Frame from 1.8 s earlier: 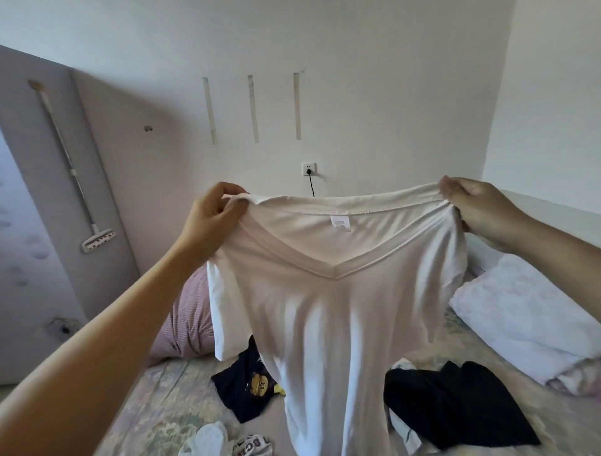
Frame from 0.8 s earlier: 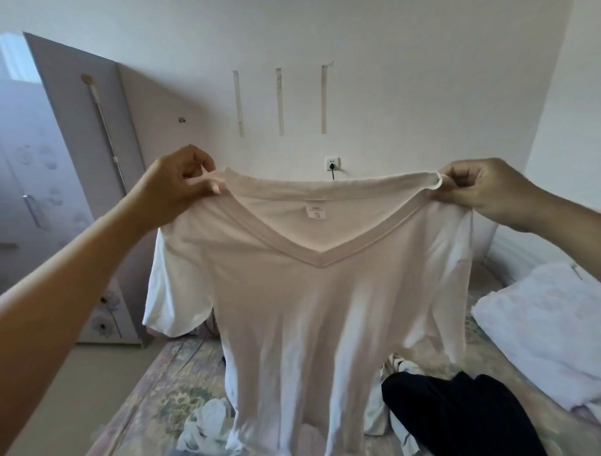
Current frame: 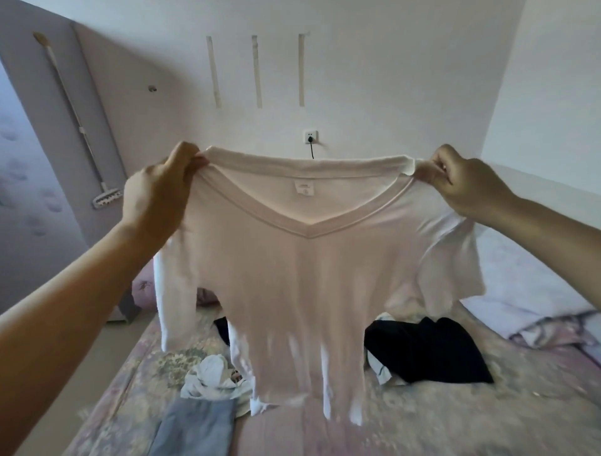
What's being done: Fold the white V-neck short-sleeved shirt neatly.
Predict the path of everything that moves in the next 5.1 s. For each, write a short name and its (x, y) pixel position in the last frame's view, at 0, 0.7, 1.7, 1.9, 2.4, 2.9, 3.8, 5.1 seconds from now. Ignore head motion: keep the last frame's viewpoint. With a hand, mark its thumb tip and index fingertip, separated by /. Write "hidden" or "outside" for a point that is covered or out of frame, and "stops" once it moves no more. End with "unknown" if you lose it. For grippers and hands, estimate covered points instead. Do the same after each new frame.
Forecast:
white V-neck short-sleeved shirt: (305, 277) (335, 449) (333, 417) (331, 421) (330, 430) (329, 434) (328, 425) (331, 449)
left hand: (200, 160)/(194, 156) (261, 352)/(257, 359) (278, 364)/(282, 355) (293, 375)/(292, 362) (360, 420)/(356, 407) (348, 391)/(337, 386) (380, 413)/(377, 400) outside
right hand: (415, 169)/(440, 174) (427, 354)/(448, 363) (353, 347)/(358, 344) (359, 354)/(362, 356) (365, 385)/(370, 386) (355, 422)/(359, 401) (394, 394)/(404, 400) outside

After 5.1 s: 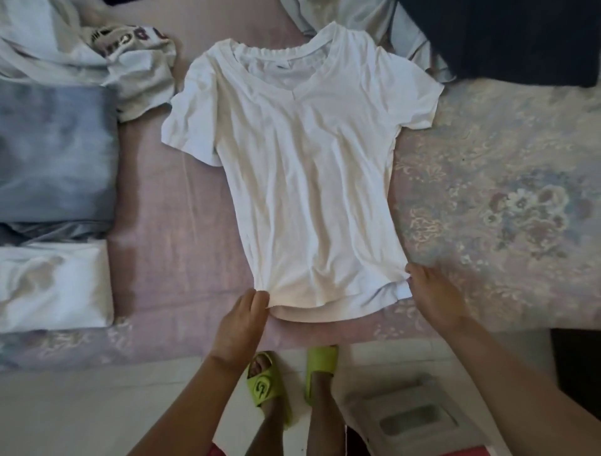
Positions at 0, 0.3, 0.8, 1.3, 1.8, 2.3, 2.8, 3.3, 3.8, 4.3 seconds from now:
white V-neck short-sleeved shirt: (305, 174) (310, 182) (314, 193) (320, 201) (315, 190) (295, 173) (294, 168) (295, 168) (304, 181) (310, 187)
left hand: (256, 323)/(260, 308) (217, 326)/(216, 307) (224, 363)/(233, 338) (235, 301)/(237, 289) (193, 137)/(181, 129) (138, 144)/(136, 144) (210, 78)/(204, 79) (184, 157)/(192, 124) (161, 170)/(172, 164) (144, 150)/(157, 153)
right hand: (425, 302)/(413, 281) (449, 285)/(448, 275) (448, 302)/(443, 298) (419, 293)/(417, 278) (231, 207)/(230, 181) (191, 161)/(190, 168) (173, 161)/(165, 169) (194, 227)/(212, 195) (207, 290)/(239, 273) (246, 345)/(250, 323)

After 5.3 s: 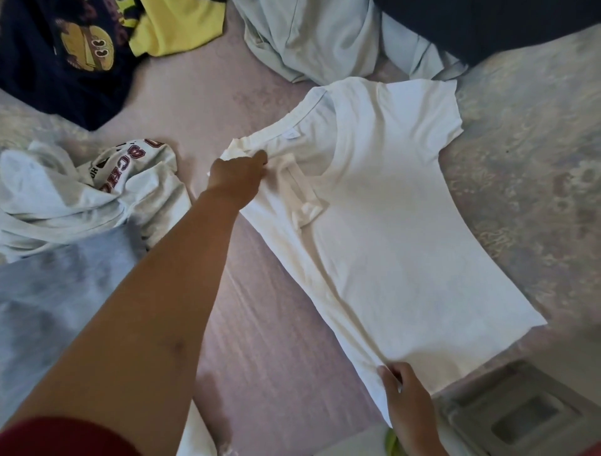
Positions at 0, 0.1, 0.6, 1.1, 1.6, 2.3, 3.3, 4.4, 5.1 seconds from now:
white V-neck short-sleeved shirt: (380, 240) (381, 240) (380, 238) (375, 235) (373, 232) (374, 237) (375, 237) (374, 238) (392, 210)
left hand: (256, 166)/(256, 160) (252, 167)/(249, 162) (292, 154)/(284, 169) (245, 177)/(235, 170) (268, 185)/(264, 172) (323, 308)/(332, 308) (286, 186)/(294, 179) (324, 211)/(317, 185) (349, 135)/(349, 133)
right hand: (381, 367)/(383, 371) (380, 366)/(382, 371) (362, 317)/(368, 306) (289, 216)/(299, 221) (319, 262)/(334, 253) (385, 370)/(399, 368) (314, 218)/(317, 220) (343, 235)/(338, 212) (409, 127)/(410, 107)

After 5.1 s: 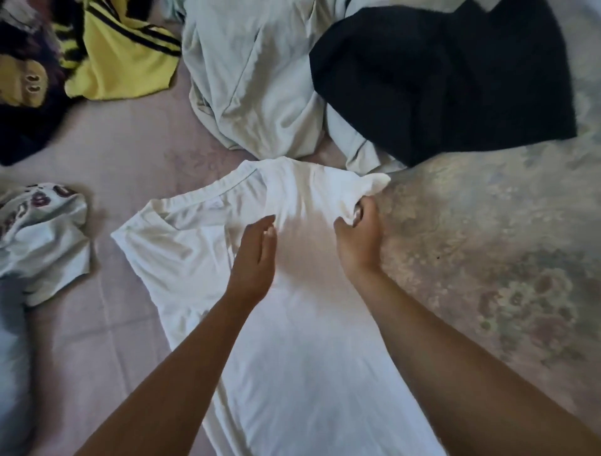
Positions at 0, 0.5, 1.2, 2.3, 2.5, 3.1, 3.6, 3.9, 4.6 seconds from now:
white V-neck short-sleeved shirt: (296, 310) (268, 317) (271, 329) (265, 349) (270, 369) outside (253, 340) (252, 330) (257, 328)
left hand: (262, 224)/(271, 216) (237, 239)/(228, 220) (336, 345)/(353, 339) outside outside outside (149, 307)/(158, 318) (143, 295)/(150, 299) (235, 317)/(225, 282)
right hand: (331, 223)/(332, 204) (334, 322)/(340, 294) (386, 454)/(396, 431) outside/(378, 446) outside outside (300, 247)/(299, 235) (295, 227)/(296, 216) (262, 291)/(256, 259)

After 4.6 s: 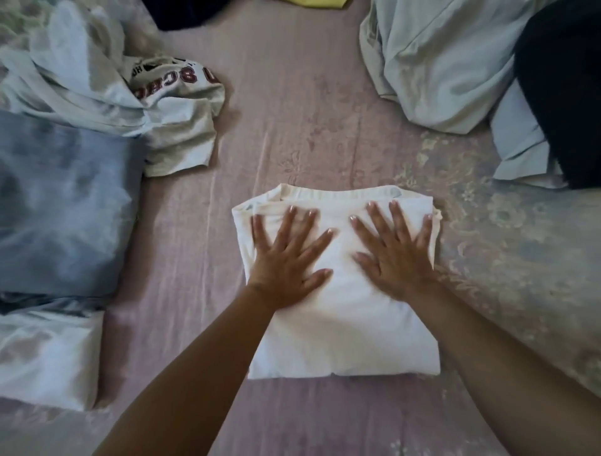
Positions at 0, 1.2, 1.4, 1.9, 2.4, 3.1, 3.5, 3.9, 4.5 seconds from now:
white V-neck short-sleeved shirt: (340, 284) (337, 305) (338, 308) (347, 264) (340, 250) (337, 257) (339, 254) (348, 255) (392, 256)
left hand: (324, 265)/(323, 227) (263, 379)/(292, 354) (267, 369)/(283, 357) (259, 222)/(256, 222) (262, 212)/(248, 201) (313, 283)/(311, 245) (268, 287)/(275, 250) (273, 260)/(284, 262) (429, 303)/(419, 313)
right hand: (358, 250)/(359, 218) (430, 414)/(396, 381) (421, 387)/(396, 365) (424, 247)/(425, 252) (429, 239)/(447, 227) (348, 270)/(361, 242) (311, 284)/(329, 248) (313, 306)/(329, 259) (422, 245)/(430, 255)

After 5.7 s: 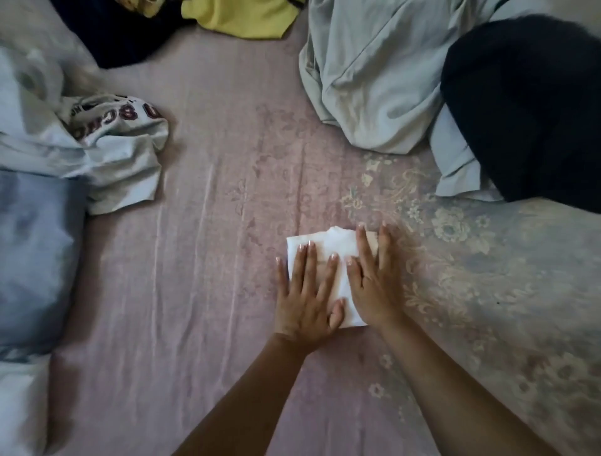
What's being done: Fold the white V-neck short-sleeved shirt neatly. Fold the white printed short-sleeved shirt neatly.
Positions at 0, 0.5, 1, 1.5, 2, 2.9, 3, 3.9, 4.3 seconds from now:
white V-neck short-sleeved shirt: (333, 277) (342, 277) (178, 362) outside outside outside stops
white shirt with red printed lettering: (75, 136) (75, 136) (75, 136) (75, 136) (75, 136) (75, 136) (75, 136) (75, 136) (58, 132)
left hand: (342, 294)/(333, 256) (319, 323)/(339, 299) (130, 431)/(157, 406) outside outside outside outside (182, 275)/(177, 241) (176, 271)/(173, 236)
right hand: (351, 257)/(360, 228) (351, 271)/(376, 257) (199, 361)/(219, 326) outside outside (10, 423)/(42, 383) (91, 398)/(119, 360) (214, 190)/(215, 179) (154, 148)/(162, 154)

